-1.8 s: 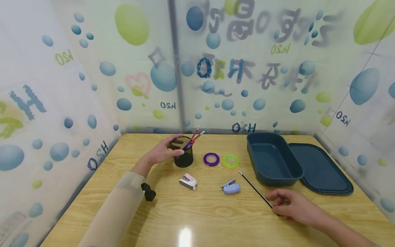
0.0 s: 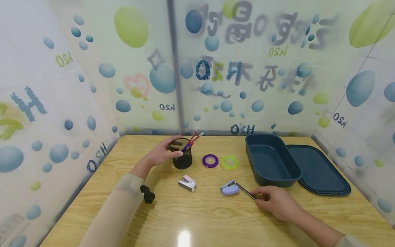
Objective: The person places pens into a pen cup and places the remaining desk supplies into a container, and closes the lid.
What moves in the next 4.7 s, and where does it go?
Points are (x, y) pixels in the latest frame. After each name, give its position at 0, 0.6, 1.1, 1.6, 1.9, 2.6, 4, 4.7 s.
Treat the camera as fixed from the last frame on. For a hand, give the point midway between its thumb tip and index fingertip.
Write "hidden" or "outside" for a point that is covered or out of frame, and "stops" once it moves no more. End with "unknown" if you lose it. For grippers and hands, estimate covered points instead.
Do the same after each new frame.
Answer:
black pencil: (254, 198) (256, 194) (245, 175) (226, 148) (216, 136) (197, 127) (191, 139) (188, 144)
right hand: (249, 199) (249, 190) (240, 175) (222, 152) (212, 141) (193, 128) (186, 140) (191, 140)

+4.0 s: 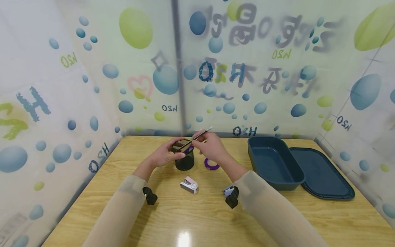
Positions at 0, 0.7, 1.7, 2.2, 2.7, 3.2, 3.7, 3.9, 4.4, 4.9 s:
left hand: (182, 146) (182, 146) (173, 143) (174, 160) (204, 176) (222, 177) (228, 184) (229, 185) (229, 188) (232, 191)
right hand: (189, 142) (194, 141) (230, 157) (252, 166) (281, 167) (299, 168) (293, 169) stops

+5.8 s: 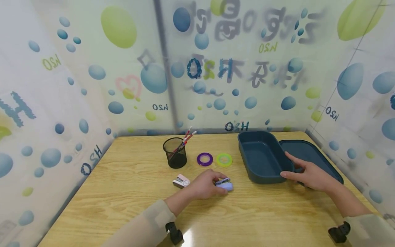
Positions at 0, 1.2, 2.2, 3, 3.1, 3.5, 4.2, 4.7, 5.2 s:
light blue mini stapler: (225, 185) (244, 164) (265, 162) (264, 171) stops
left hand: (225, 186) (245, 166) (263, 162) (252, 164) (245, 167) (213, 175) (180, 182) (178, 182) (182, 183)

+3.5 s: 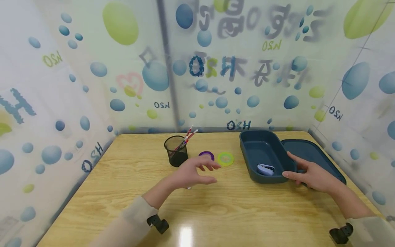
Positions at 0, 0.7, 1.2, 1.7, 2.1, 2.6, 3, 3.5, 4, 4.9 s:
pink and white mini stapler: (182, 180) (183, 181) (183, 181) (187, 180) (201, 180) (225, 172) (247, 161) (262, 156) (266, 156) (261, 156)
left hand: (214, 174) (181, 180) (179, 181) (183, 182) (196, 182) (220, 174) (242, 163) (257, 157) (261, 157) (242, 148)

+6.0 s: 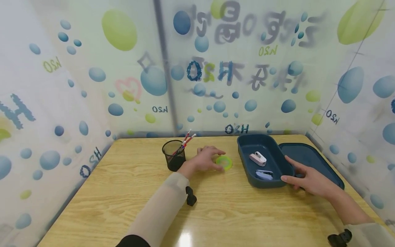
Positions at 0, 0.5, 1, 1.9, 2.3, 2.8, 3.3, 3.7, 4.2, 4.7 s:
green tape roll: (224, 163) (224, 162) (224, 159) (247, 152) (256, 156) (254, 162) stops
left hand: (222, 162) (223, 163) (224, 158) (246, 152) (254, 156) (254, 157) (241, 155) (218, 157) (207, 166) (210, 170)

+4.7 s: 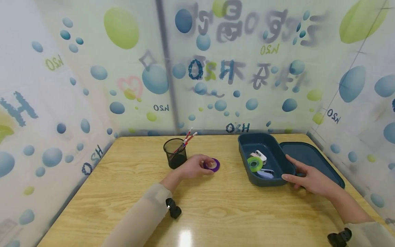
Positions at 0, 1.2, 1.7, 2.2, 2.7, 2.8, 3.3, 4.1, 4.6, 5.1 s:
purple tape roll: (212, 165) (217, 167) (218, 165) (231, 154) (250, 150) (253, 150) (257, 146) (251, 152) stops
left hand: (211, 168) (216, 167) (218, 165) (230, 154) (249, 151) (252, 151) (256, 147) (245, 157) (249, 167) (250, 168)

